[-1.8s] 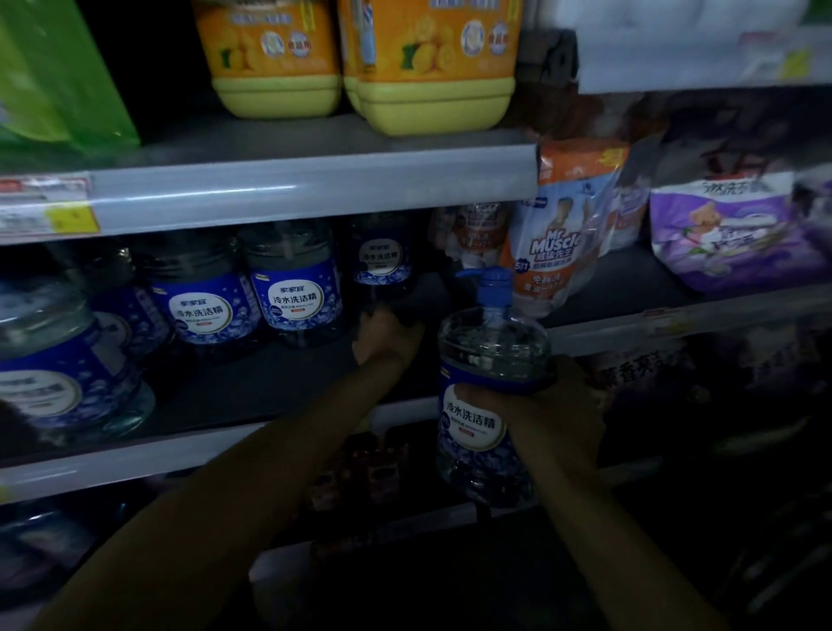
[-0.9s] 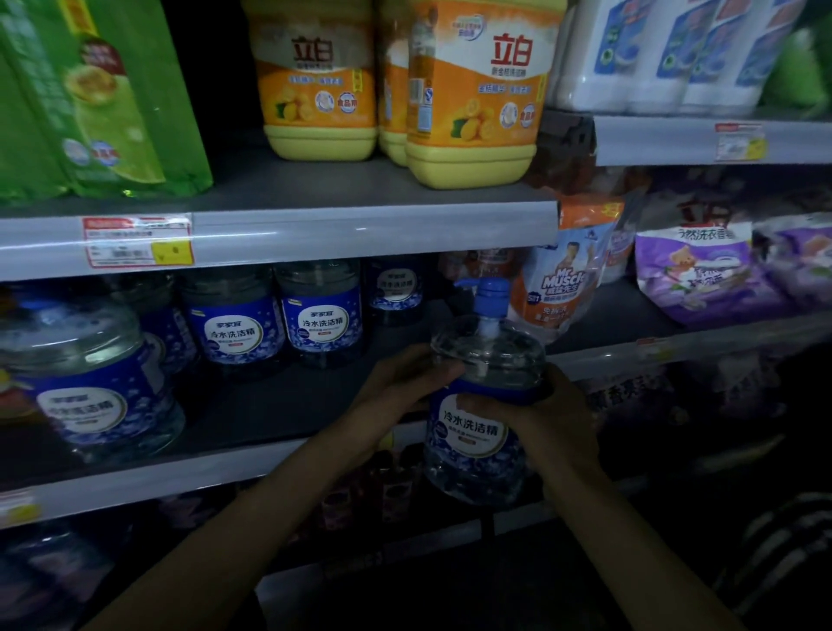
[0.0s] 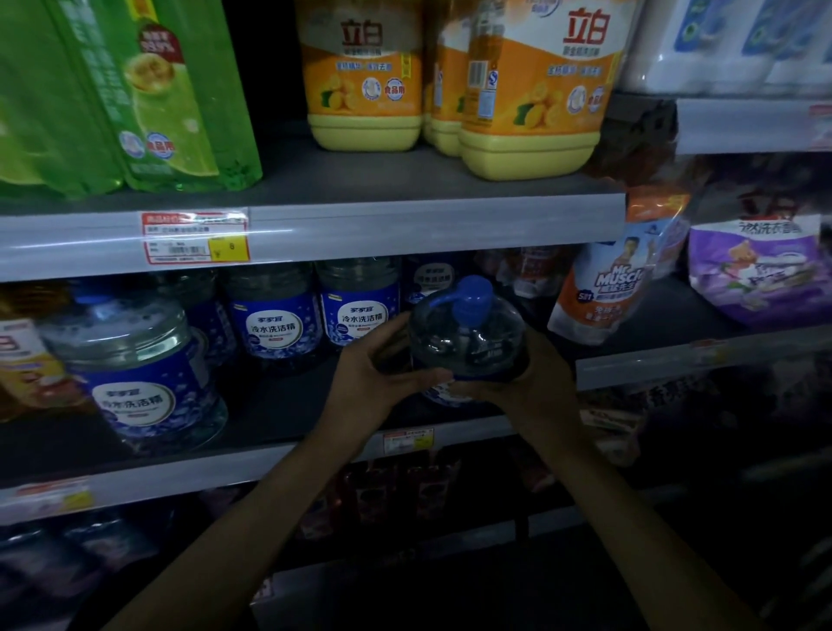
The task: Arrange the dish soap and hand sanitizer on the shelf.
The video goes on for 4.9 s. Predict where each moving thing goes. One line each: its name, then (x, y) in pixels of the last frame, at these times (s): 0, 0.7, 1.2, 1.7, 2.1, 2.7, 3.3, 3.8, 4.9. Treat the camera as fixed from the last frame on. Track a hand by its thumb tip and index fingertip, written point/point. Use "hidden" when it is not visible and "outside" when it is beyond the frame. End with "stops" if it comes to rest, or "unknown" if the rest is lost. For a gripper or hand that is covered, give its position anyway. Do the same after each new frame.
clear dish soap pump bottle with blue label: (467, 346) (455, 332) (452, 335) (454, 323) (451, 312) (443, 301) stops
clear dish soap pump bottle with blue label: (137, 375) (137, 375) (137, 375) (137, 375) (137, 375) (137, 375) (137, 375) (137, 375) (155, 365)
left hand: (441, 379)/(425, 317) (438, 354)/(416, 303) (438, 397)/(410, 366) (444, 373)/(410, 362) (434, 363)/(415, 349) (437, 349)/(428, 327) (437, 346)/(423, 325) (440, 346)/(427, 325) (192, 448)/(173, 392)
right hand: (449, 384)/(486, 317) (448, 363)/(484, 307) (450, 401)/(483, 376) (456, 380)/(488, 367) (454, 357)/(470, 343) (452, 366)/(457, 325) (442, 361)/(453, 316) (440, 356)/(451, 314) (264, 444)/(292, 358)

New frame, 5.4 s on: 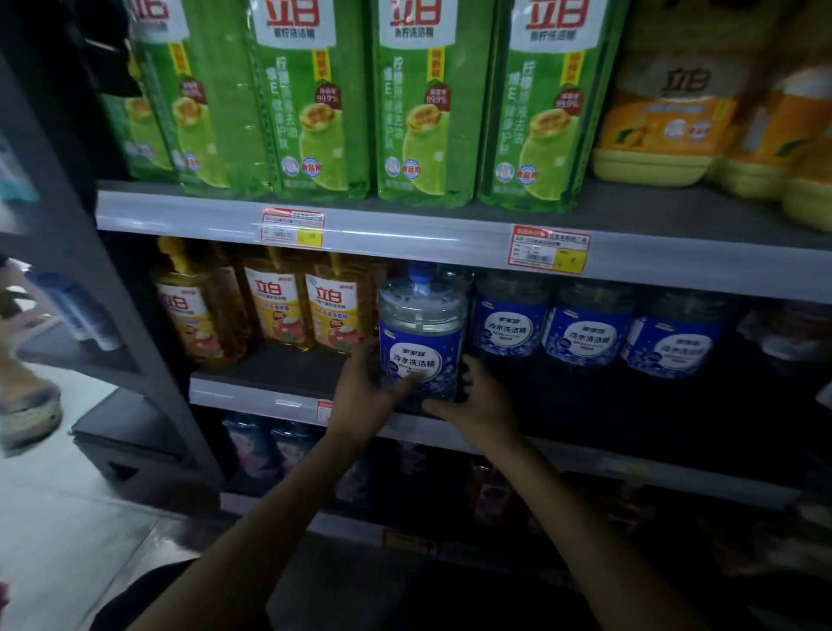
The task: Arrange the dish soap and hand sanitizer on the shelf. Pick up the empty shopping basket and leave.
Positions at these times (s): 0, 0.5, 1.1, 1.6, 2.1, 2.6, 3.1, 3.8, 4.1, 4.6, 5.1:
red plastic shopping basket: hidden outside outside outside outside outside outside outside (6, 618) outside hidden
left hand: (420, 377)/(393, 346) (417, 373)/(389, 339) (423, 378)/(394, 344) (342, 431)/(320, 379) (109, 590)/(89, 505) outside (90, 613)/outside outside outside unknown
right hand: (425, 408)/(454, 358) (421, 395)/(451, 360) (431, 403)/(460, 368) (388, 424)/(415, 375) (216, 542)/(247, 450) outside/(91, 600) outside/(139, 582) (156, 543)/(197, 454) (206, 508)/(236, 462) outside unknown

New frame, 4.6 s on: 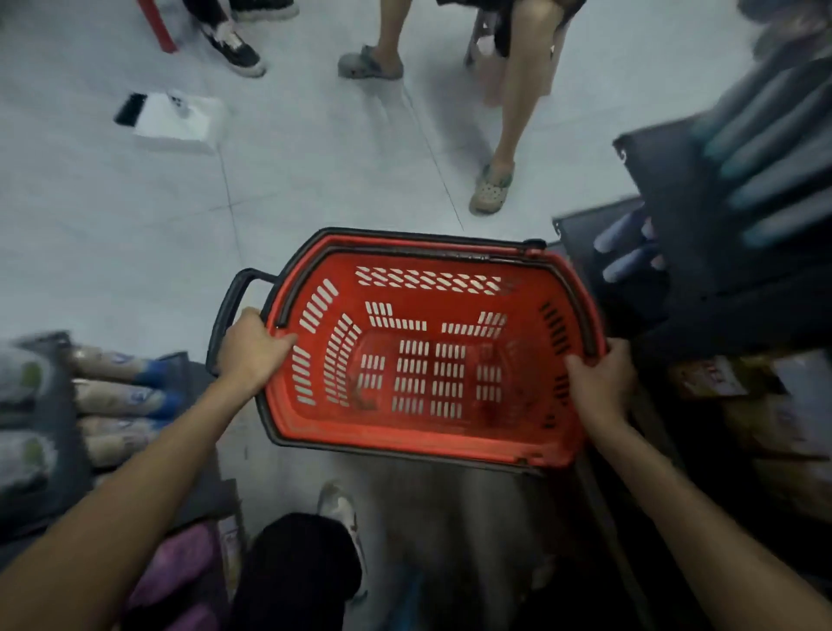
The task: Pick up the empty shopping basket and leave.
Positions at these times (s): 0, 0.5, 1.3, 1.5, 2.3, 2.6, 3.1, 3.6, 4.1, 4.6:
red plastic shopping basket: (429, 351) outside outside outside outside outside outside outside outside outside
left hand: (295, 335)/(269, 331) outside outside outside outside outside outside outside outside outside
right hand: (570, 360)/(588, 347) outside outside outside outside outside outside outside outside outside

